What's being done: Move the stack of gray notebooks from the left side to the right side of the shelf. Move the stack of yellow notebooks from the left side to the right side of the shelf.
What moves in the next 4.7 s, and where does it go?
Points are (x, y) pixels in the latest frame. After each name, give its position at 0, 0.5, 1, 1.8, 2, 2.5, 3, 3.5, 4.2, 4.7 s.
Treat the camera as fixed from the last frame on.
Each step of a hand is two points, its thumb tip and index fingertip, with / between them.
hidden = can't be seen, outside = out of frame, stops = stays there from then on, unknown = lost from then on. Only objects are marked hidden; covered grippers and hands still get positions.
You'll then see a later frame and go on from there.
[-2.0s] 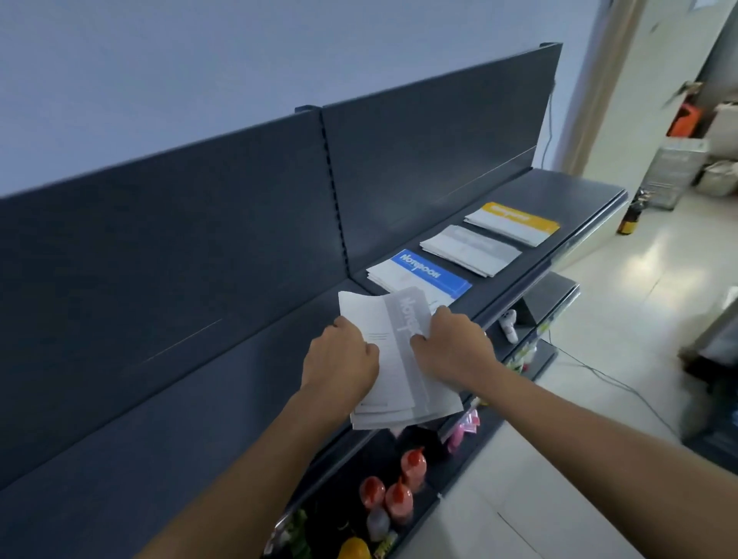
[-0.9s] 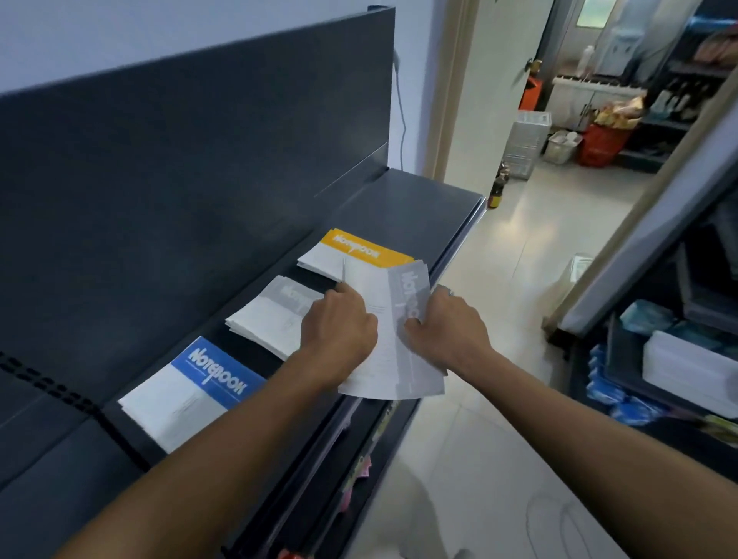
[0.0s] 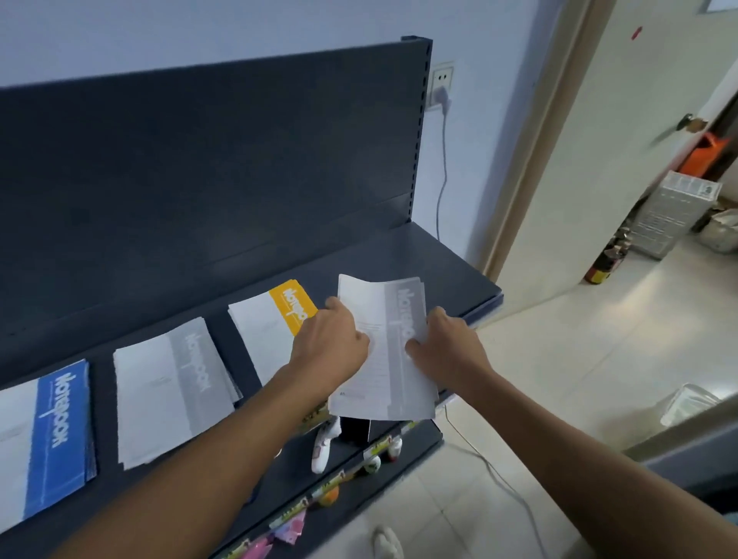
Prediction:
stack of gray notebooks: (384, 348) (384, 298) (374, 288) (377, 290) (373, 287) (373, 287) hidden hidden hidden hidden
left hand: (352, 325)/(335, 315) (355, 289)/(328, 276) (346, 284)/(325, 278) (352, 283)/(334, 276) (331, 280)/(315, 275) (182, 355)/(167, 352) outside unknown
right hand: (417, 336)/(428, 331) (410, 281)/(417, 277) (392, 272)/(399, 264) (382, 269)/(384, 257) (363, 261)/(359, 251) (240, 319)/(229, 310) outside outside unknown

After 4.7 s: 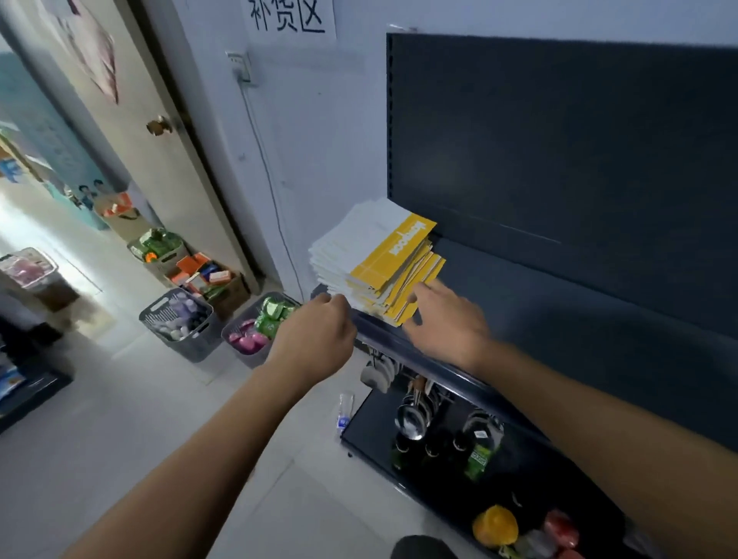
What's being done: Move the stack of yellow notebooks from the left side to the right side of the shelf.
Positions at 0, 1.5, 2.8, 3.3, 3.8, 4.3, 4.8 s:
stack of yellow notebooks: (372, 242) (364, 245) (339, 234) (343, 225) (397, 247) (537, 333) outside
left hand: (347, 313)/(344, 317) (359, 225)/(341, 217) (337, 206)/(325, 199) (342, 198)/(334, 195) (390, 215)/(380, 212) (533, 293)/(533, 268) outside
right hand: (406, 313)/(410, 303) (373, 247)/(404, 246) (357, 242)/(367, 252) (362, 233)/(375, 230) (418, 242)/(435, 246) (577, 333)/(601, 347) outside

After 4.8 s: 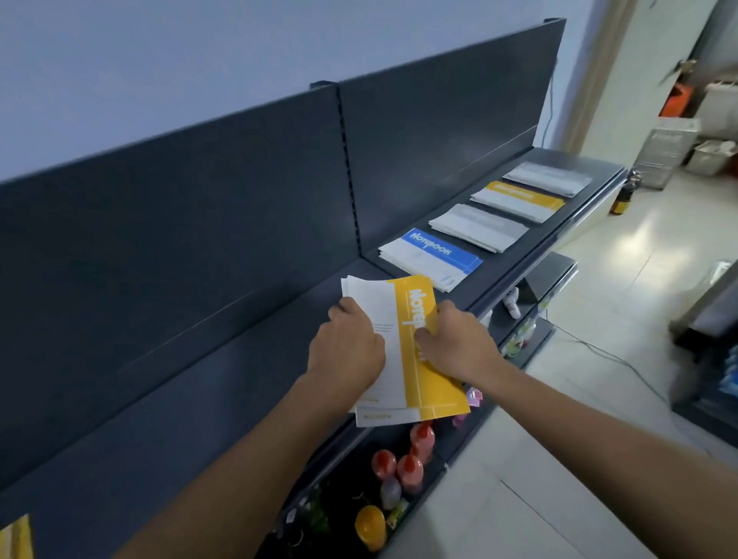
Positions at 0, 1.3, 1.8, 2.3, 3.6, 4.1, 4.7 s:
stack of yellow notebooks: (400, 349) (623, 192) (675, 167) (652, 143) (594, 147) (603, 137) (595, 135)
left hand: (367, 327)/(346, 306) (596, 185)/(575, 171) (645, 163)/(629, 153) (626, 144)/(610, 136) (571, 161)/(556, 156) (562, 148)/(549, 147) (550, 174)/(536, 178)
right hand: (420, 325)/(436, 323) (632, 191)/(633, 194) (679, 166)/(678, 168) (656, 143)/(655, 143) (579, 154)/(575, 156) (568, 140)/(570, 137) (551, 164)/(539, 167)

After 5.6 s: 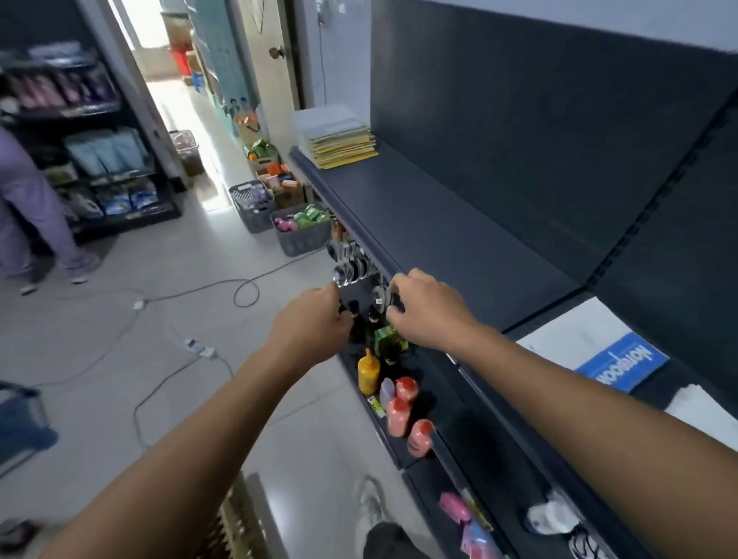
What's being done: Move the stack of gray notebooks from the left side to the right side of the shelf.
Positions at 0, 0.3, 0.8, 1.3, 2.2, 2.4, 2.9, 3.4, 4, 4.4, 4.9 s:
stack of gray notebooks: (329, 121) (329, 121) (329, 121) (329, 121) (327, 125) (330, 129) (325, 127) (321, 126) (319, 125) (318, 132) (316, 125)
left hand: (347, 307)/(336, 301) (329, 230)/(324, 222) (260, 191)/(261, 190) (260, 146)/(257, 148) (323, 103)/(323, 98) (327, 113)/(324, 110) (323, 114)/(319, 111) (321, 108)/(319, 106) (318, 109)/(313, 106) (318, 113)/(311, 106) (318, 104)/(308, 103)
right hand: (389, 302)/(396, 296) (358, 232)/(365, 227) (303, 190)/(307, 189) (293, 150)/(301, 149) (337, 127)/(345, 134) (335, 125)/(337, 137) (329, 122)/(335, 132) (323, 124)/(325, 130) (319, 122)/(324, 127) (326, 127)/(335, 130) (319, 119)/(334, 119)

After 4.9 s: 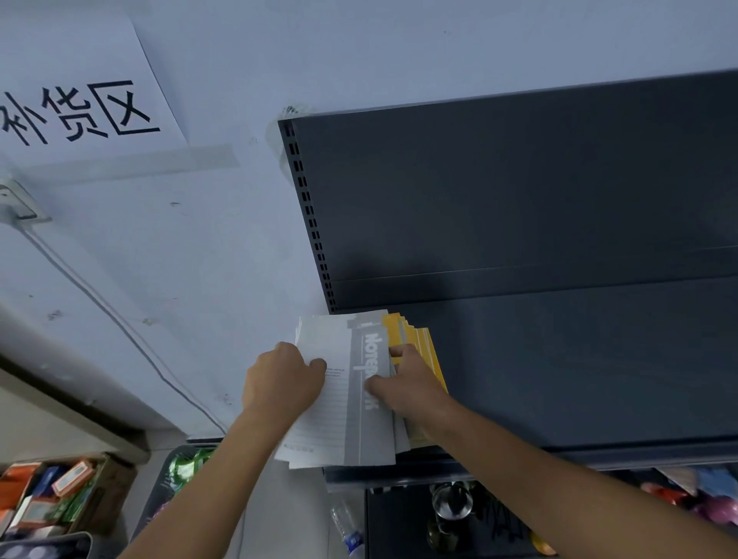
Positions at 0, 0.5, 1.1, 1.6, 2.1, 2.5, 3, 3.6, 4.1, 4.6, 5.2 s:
stack of gray notebooks: (344, 390) (395, 376) (673, 398) outside outside outside outside outside outside outside outside
left hand: (308, 358)/(293, 373) (366, 333)/(356, 337) (629, 350)/(605, 323) outside outside outside outside outside outside outside outside
right hand: (368, 379)/(382, 353) (424, 355)/(437, 360) (695, 380)/(717, 377) outside outside outside outside outside outside outside outside

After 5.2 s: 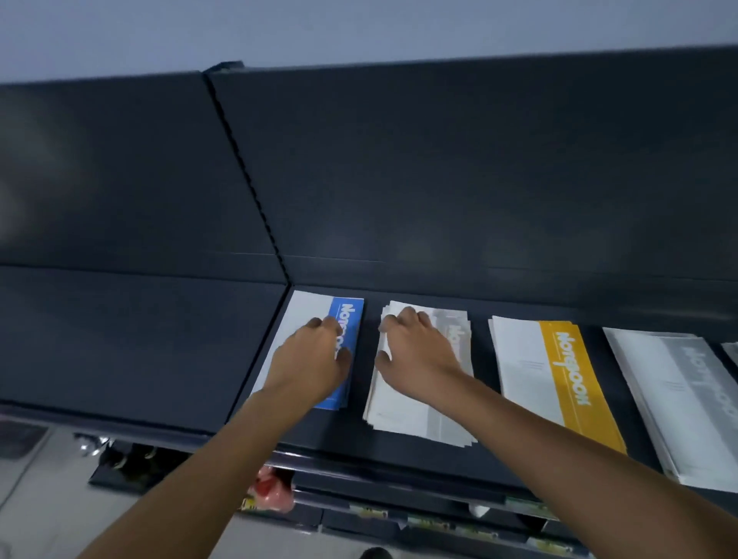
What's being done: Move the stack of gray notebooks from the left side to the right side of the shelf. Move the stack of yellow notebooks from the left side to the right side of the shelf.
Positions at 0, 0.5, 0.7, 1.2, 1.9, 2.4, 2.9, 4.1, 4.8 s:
left hand: (345, 342)/(337, 328) (150, 365)/(145, 354) (27, 380)/(31, 368) outside outside outside outside outside outside
right hand: (383, 345)/(386, 326) (204, 352)/(212, 342) (82, 365)/(91, 352) outside outside outside outside outside outside

